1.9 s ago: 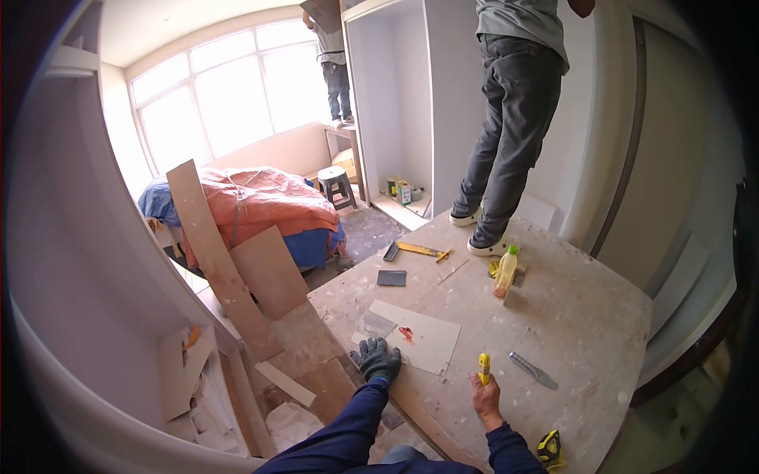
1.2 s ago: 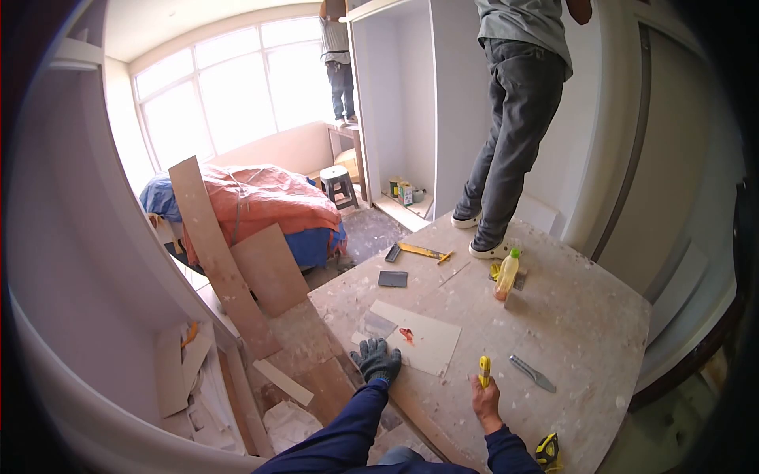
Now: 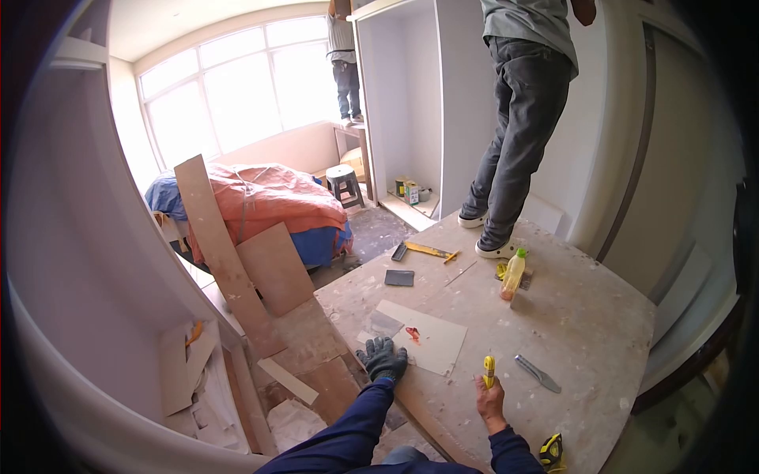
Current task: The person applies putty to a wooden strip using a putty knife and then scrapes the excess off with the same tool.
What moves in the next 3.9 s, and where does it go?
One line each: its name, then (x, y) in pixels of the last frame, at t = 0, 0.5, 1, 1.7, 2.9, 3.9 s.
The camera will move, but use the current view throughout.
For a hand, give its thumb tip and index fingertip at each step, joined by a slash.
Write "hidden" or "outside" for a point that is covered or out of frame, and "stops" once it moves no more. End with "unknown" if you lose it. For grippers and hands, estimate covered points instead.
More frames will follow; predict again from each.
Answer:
yellow-handled putty knife: (489, 382) (488, 381) (489, 381) (486, 382) (443, 426) (442, 424)
right hand: (478, 376)/(484, 382) (478, 377)/(483, 382) (478, 376)/(483, 383) (476, 378)/(482, 384) (441, 447)/(455, 433) (446, 447)/(453, 436)

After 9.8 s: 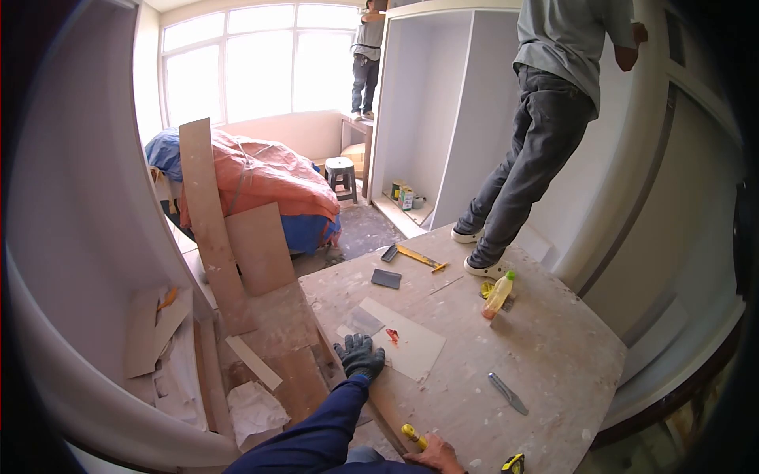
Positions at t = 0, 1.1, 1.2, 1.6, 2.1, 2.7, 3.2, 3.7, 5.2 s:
right hand: (402, 455)/(422, 441) (402, 455)/(423, 441) (403, 455)/(423, 442) (403, 456)/(423, 442) (402, 455)/(423, 442) (402, 455)/(424, 443) (404, 456)/(424, 443) (404, 456)/(424, 443) (418, 454)/(435, 446)

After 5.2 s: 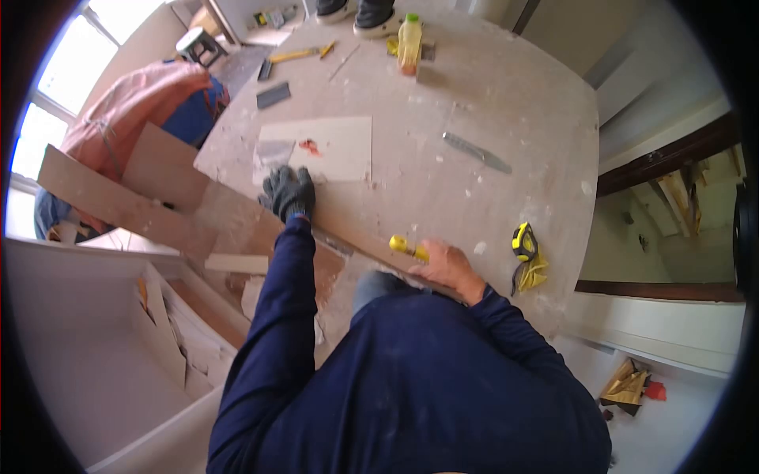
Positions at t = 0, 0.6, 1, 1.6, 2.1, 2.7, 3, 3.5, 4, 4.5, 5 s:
yellow-handled putty knife: (417, 251) (439, 265) (438, 268) (451, 256) (455, 256) (452, 255) (496, 253) (494, 249) (488, 243) (494, 254) (496, 251)
long narrow wooden strip: (368, 246) (368, 246) (368, 246) (374, 225) (360, 221) (365, 224) (385, 226) (392, 230) (394, 231) stops
left hand: (304, 170)/(286, 169) (303, 170)/(285, 168) (301, 171)/(287, 168) (308, 214)/(304, 188) (318, 204)/(307, 172) (399, 242)/(418, 209) (355, 234)/(363, 193) (361, 235)/(365, 195) unknown
right hand: (412, 270)/(425, 250) (428, 282)/(446, 264) (425, 282)/(443, 266) (435, 258)/(453, 243) (436, 258)/(459, 242) (435, 258)/(457, 242) (481, 240)/(484, 245) (514, 233)/(497, 244) (500, 218)/(486, 238) (511, 235)/(494, 250) (508, 225)/(493, 239)

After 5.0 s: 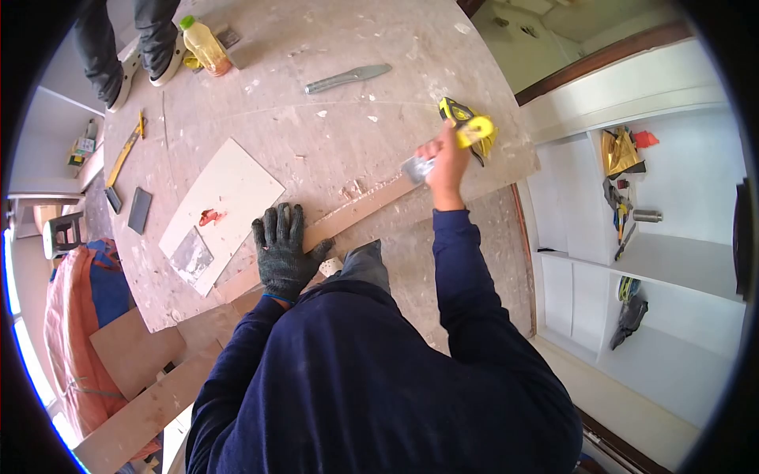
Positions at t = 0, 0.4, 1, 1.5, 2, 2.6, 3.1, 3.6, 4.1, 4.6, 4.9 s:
yellow-handled putty knife: (448, 148) (443, 151) (440, 149) (437, 152) (409, 160) (427, 152) (406, 156) (433, 152) (410, 162) stops
right hand: (439, 119)/(436, 141) (442, 121)/(437, 145) (446, 122)/(438, 143) (435, 124)/(430, 148) (402, 131)/(402, 159) (430, 123)/(422, 145) (397, 132)/(398, 154) (443, 124)/(431, 147) (405, 135)/(403, 160) stops

